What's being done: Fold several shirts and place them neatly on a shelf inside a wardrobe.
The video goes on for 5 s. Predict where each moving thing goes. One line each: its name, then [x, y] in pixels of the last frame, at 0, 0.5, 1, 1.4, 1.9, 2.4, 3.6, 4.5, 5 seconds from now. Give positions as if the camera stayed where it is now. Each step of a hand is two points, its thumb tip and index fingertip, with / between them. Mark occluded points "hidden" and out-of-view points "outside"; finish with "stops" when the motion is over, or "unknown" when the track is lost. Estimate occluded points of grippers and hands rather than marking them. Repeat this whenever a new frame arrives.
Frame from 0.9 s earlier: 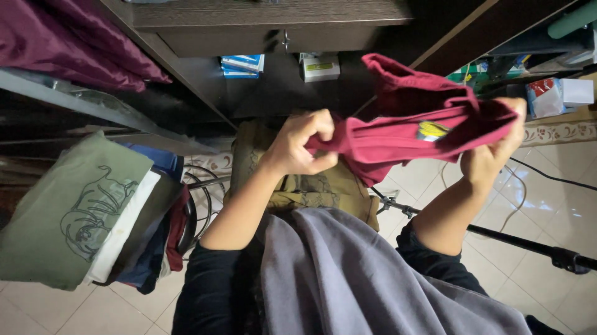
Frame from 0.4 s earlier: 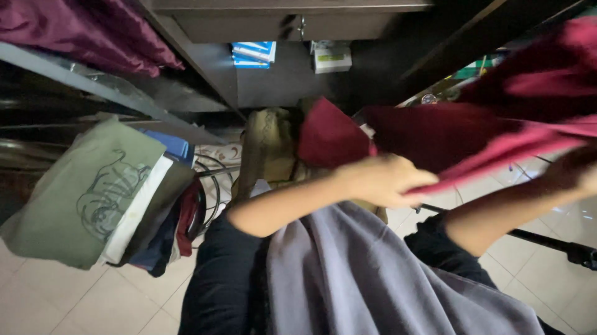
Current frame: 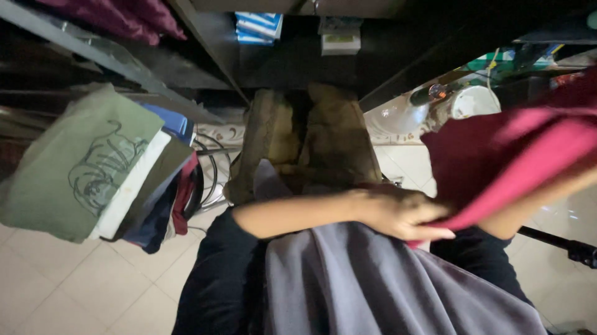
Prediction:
crimson red shirt: [508, 163] [353, 142] [312, 140] [286, 139] [292, 142] [313, 142] [311, 140] [307, 139] [315, 144]
left hand: [434, 242]/[447, 228] [311, 205]/[312, 169] [285, 199]/[282, 169] [246, 181]/[239, 157] [237, 191]/[216, 169] [288, 111]/[282, 92] [304, 132]/[296, 115] [312, 189]/[317, 172] [323, 208]/[336, 188]

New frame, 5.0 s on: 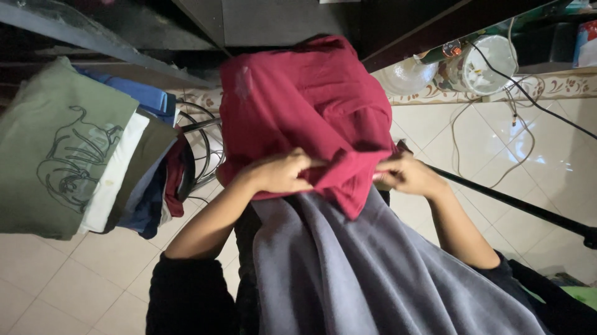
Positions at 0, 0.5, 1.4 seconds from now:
left hand: [316, 187]/[330, 164] [294, 102]/[287, 92] [313, 113]/[314, 94]
right hand: [377, 176]/[372, 173] [360, 110]/[360, 102] [396, 145]/[390, 139]

